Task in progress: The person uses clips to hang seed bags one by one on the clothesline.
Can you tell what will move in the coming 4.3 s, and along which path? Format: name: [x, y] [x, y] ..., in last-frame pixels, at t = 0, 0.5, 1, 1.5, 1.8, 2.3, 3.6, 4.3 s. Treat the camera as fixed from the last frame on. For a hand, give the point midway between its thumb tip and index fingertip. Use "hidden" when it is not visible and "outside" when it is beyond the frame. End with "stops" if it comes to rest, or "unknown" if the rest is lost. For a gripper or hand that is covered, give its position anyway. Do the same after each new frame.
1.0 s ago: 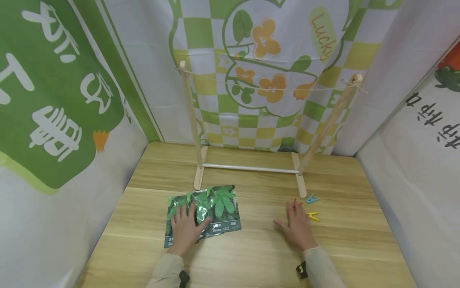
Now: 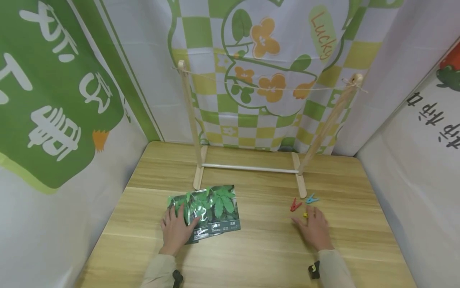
left hand: [186, 208] [180, 209] [173, 211] [173, 210] [174, 209] [174, 209] [168, 210] [162, 206]
right hand: [292, 208] [299, 210] [302, 212] [300, 214] [301, 212] [303, 212] [305, 214] [304, 211]

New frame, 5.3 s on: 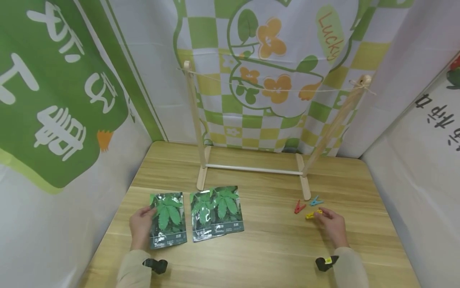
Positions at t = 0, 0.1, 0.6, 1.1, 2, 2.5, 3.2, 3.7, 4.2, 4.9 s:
green seed bag: [168, 219] [167, 218] [165, 209] [164, 194] [168, 177] [172, 168] [183, 161] [188, 154] [192, 146] [196, 135]
yellow clip: [313, 214] [314, 213] [315, 208] [315, 199] [318, 180] [319, 169] [316, 152] [308, 138] [300, 128] [290, 111]
left hand: [149, 206] [147, 206] [145, 196] [143, 181] [147, 167] [150, 159] [162, 149] [167, 142] [169, 135] [173, 124]
right hand: [309, 208] [309, 207] [311, 200] [312, 191] [314, 178] [314, 167] [313, 150] [304, 137] [295, 127] [285, 111]

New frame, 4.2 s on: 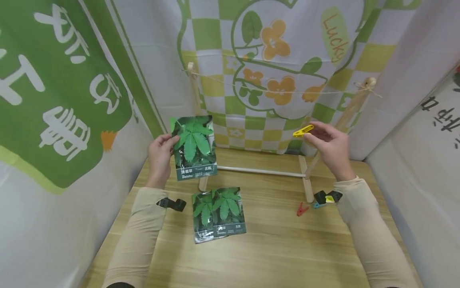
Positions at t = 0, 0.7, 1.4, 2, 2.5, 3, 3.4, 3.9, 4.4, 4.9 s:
green seed bag: [195, 147] [199, 136] [204, 130] [210, 127] [215, 121] [219, 117] [220, 115] [222, 116] stops
yellow clip: [303, 130] [294, 113] [276, 92] [258, 82] [246, 78] [231, 78] [227, 79] [229, 77] [228, 83] [229, 85]
left hand: [172, 136] [177, 125] [183, 119] [189, 116] [194, 111] [198, 107] [200, 105] stops
right hand: [299, 129] [289, 112] [272, 92] [254, 81] [240, 76] [225, 74] [221, 75] [223, 73] [221, 78] [221, 79]

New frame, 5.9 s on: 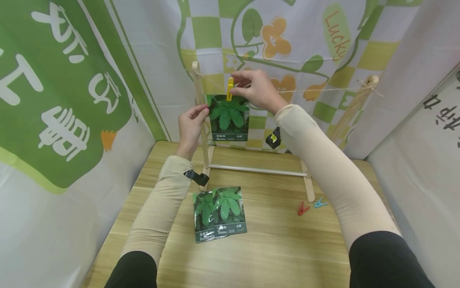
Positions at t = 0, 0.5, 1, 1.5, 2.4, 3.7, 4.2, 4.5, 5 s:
left hand: [203, 108] [203, 109] [202, 113] [201, 121] [199, 134] [198, 147] [198, 151] [197, 154] [197, 159]
right hand: [224, 86] [226, 88] [232, 96] [235, 103] [252, 123] [267, 143] [273, 148] [275, 151] [280, 156]

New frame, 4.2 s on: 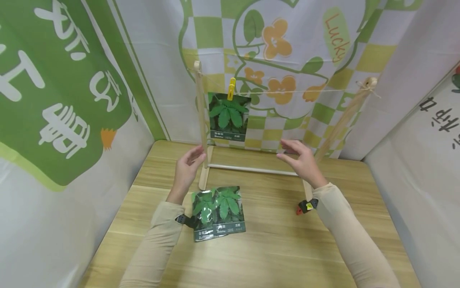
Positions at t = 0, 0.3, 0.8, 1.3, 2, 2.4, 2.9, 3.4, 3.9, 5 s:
left hand: [198, 150] [198, 154] [197, 158] [196, 166] [195, 172] [193, 175] [192, 179] [191, 184] [191, 189] [196, 198]
right hand: [273, 148] [274, 151] [279, 156] [285, 163] [293, 170] [297, 173] [302, 178] [305, 182] [305, 186] [307, 195]

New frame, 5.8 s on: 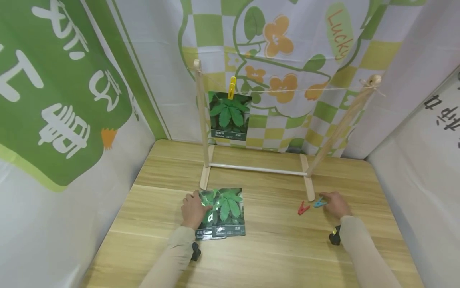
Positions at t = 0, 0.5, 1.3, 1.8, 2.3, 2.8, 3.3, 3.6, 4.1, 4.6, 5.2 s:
green seed bag: [208, 214] [206, 215] [206, 214] [206, 213] [205, 212] [202, 213] [196, 213] [193, 211] [195, 208] [195, 205] [195, 202]
blue clip: [320, 204] [319, 203] [318, 204] [316, 204] [315, 205] [315, 205] [316, 205] [316, 202] [319, 197] [320, 195] [319, 191]
left hand: [199, 198] [197, 196] [193, 197] [192, 196] [191, 196] [188, 197] [182, 197] [178, 196] [179, 193] [178, 190] [178, 187]
right hand: [314, 200] [314, 200] [314, 201] [312, 199] [310, 199] [311, 198] [311, 197] [312, 195] [314, 191] [313, 188] [313, 184]

